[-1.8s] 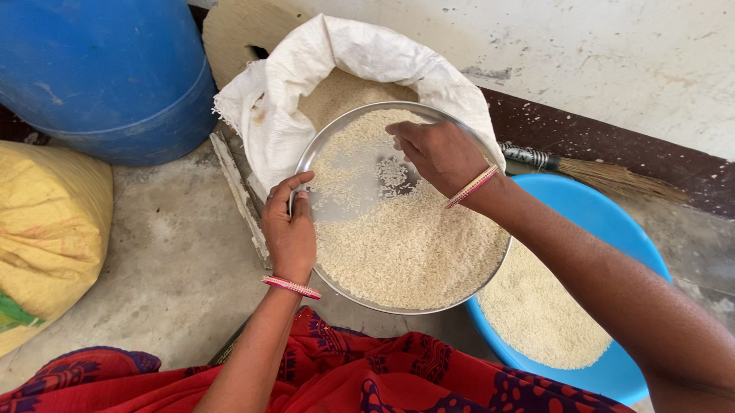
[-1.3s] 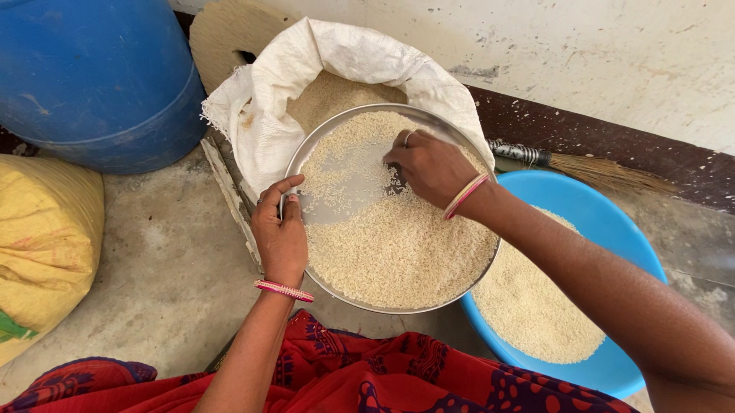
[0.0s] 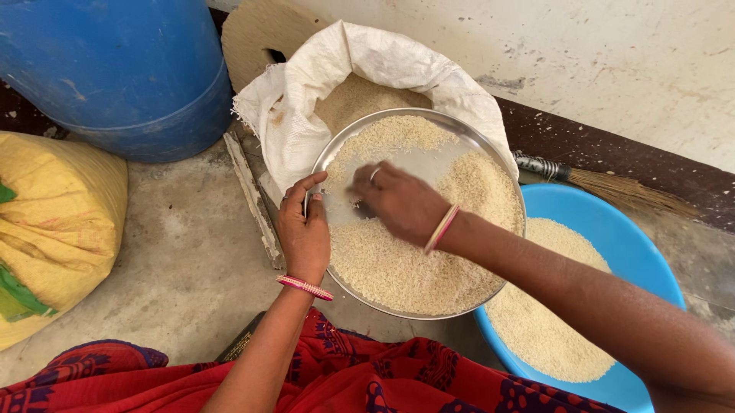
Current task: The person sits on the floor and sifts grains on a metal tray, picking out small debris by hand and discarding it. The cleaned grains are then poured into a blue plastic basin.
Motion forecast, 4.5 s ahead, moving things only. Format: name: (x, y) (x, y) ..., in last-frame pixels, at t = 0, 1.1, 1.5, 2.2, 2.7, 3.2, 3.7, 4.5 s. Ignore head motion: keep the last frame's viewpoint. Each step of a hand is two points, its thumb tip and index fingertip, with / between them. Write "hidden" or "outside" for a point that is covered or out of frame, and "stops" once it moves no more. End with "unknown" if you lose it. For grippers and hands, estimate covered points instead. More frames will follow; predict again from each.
right hand: (356, 208)/(351, 191) (406, 175)/(399, 173) (389, 187)/(381, 172) (349, 206)/(348, 204) (356, 211)/(345, 215) (393, 156)/(380, 161) (377, 174)/(376, 174) (437, 157)/(427, 154)

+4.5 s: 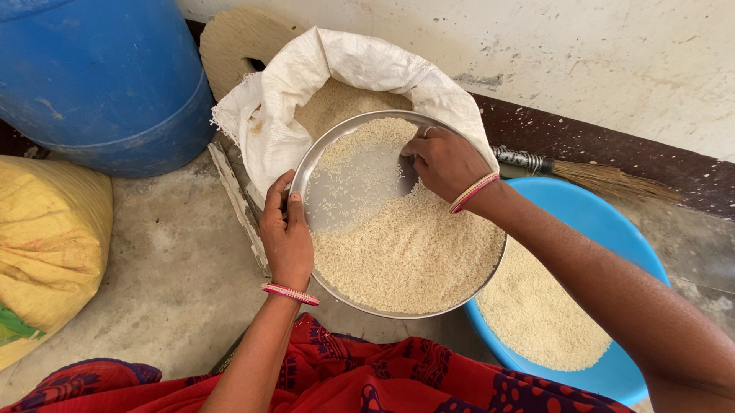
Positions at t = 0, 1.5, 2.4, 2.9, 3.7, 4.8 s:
small heap of rice grains: (408, 252) (411, 256) (412, 270) (411, 254) stops
right hand: (417, 156)/(407, 154) (359, 187)/(355, 181) (322, 241)/(309, 203) (376, 187)/(374, 172) (376, 180)/(371, 188) (349, 191)/(350, 179)

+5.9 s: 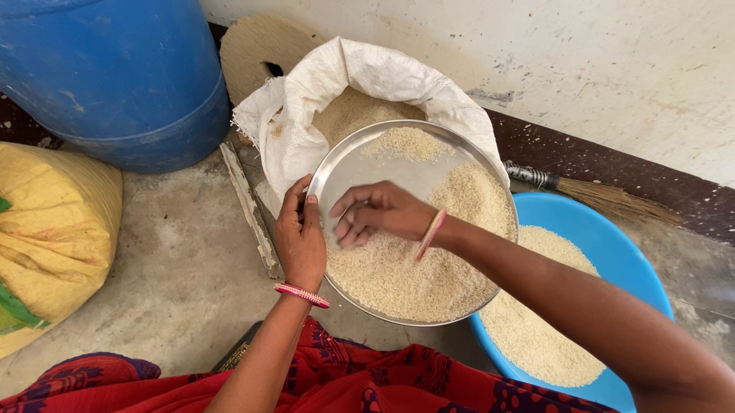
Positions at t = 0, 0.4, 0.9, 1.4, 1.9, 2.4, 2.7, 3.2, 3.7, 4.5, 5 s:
right hand: (354, 217)/(335, 217) (387, 178)/(375, 177) (405, 160)/(397, 148) (409, 155)/(401, 147) (427, 162)/(418, 162) (407, 193)/(382, 183) (411, 191)/(388, 182) (411, 186)/(392, 184) (411, 190)/(396, 192) (403, 194)/(393, 189) (391, 190)/(397, 183)

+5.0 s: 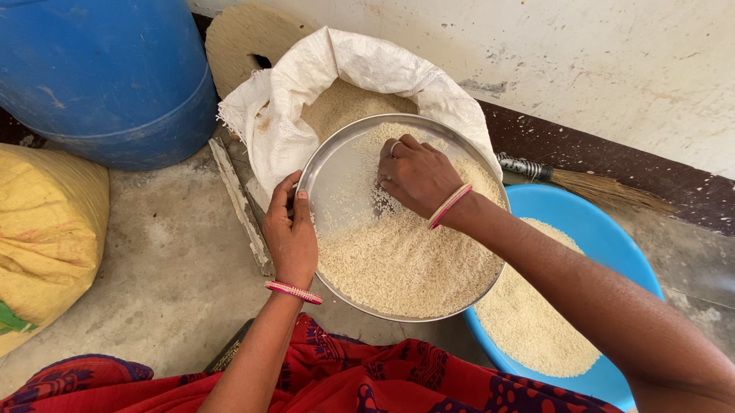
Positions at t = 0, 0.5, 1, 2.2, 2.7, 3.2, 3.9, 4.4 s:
right hand: (383, 186)/(388, 178) (390, 164)/(399, 153) (334, 130)/(319, 123) (391, 162)/(383, 139) (380, 168)/(377, 167) (413, 146)/(404, 142) (400, 149)/(383, 140) (424, 145)/(411, 145)

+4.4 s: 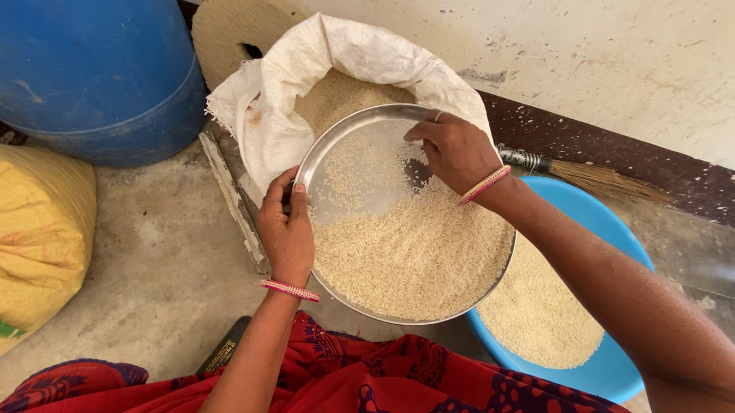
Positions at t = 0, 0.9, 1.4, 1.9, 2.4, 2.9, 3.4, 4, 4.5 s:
small heap of rice grains: (413, 252) (419, 249) (412, 251) (414, 254) (413, 248) (414, 254) (416, 260) (412, 252) (419, 237)
left hand: (302, 186)/(302, 171) (302, 188)/(303, 173) (301, 186)/(302, 172) (302, 186)/(302, 171) (300, 185)/(300, 171) (302, 186)/(302, 172) (300, 184)/(300, 169) (301, 184)/(301, 172) (304, 183)/(300, 153)
right hand: (423, 136)/(409, 137) (366, 231)/(348, 222) (429, 148)/(424, 126) (357, 197)/(338, 200) (421, 146)/(413, 143) (356, 198)/(337, 184) (326, 221)/(310, 192) (392, 218)/(395, 211) (477, 151)/(475, 125)

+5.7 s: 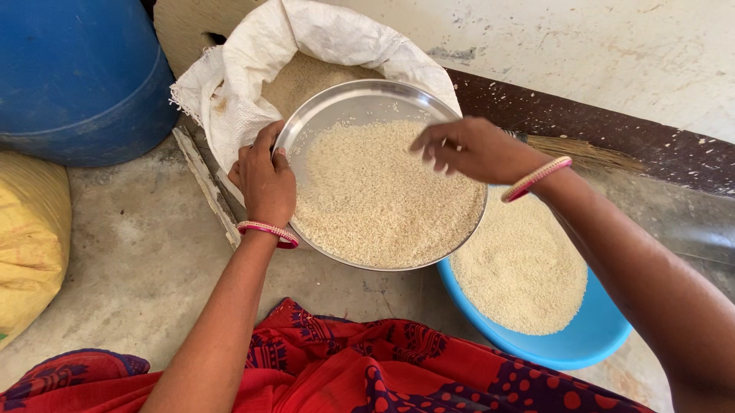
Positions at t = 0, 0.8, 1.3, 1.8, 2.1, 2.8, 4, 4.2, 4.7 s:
small heap of rice grains: (385, 195) (370, 189) (383, 171) (381, 169) (389, 160) (390, 171) (377, 153) (377, 148) (378, 147)
left hand: (284, 153)/(280, 125) (282, 156)/(278, 128) (281, 151)/(284, 132) (278, 153)/(285, 135) (277, 153)/(282, 134) (279, 152)/(285, 136) stops
right hand: (426, 152)/(416, 152) (397, 178)/(382, 178) (337, 259)/(320, 240) (353, 168)/(337, 151) (307, 238)/(298, 215) (382, 128)/(378, 121) (379, 179)/(375, 175) (365, 199)/(358, 186) (346, 210)/(338, 200)

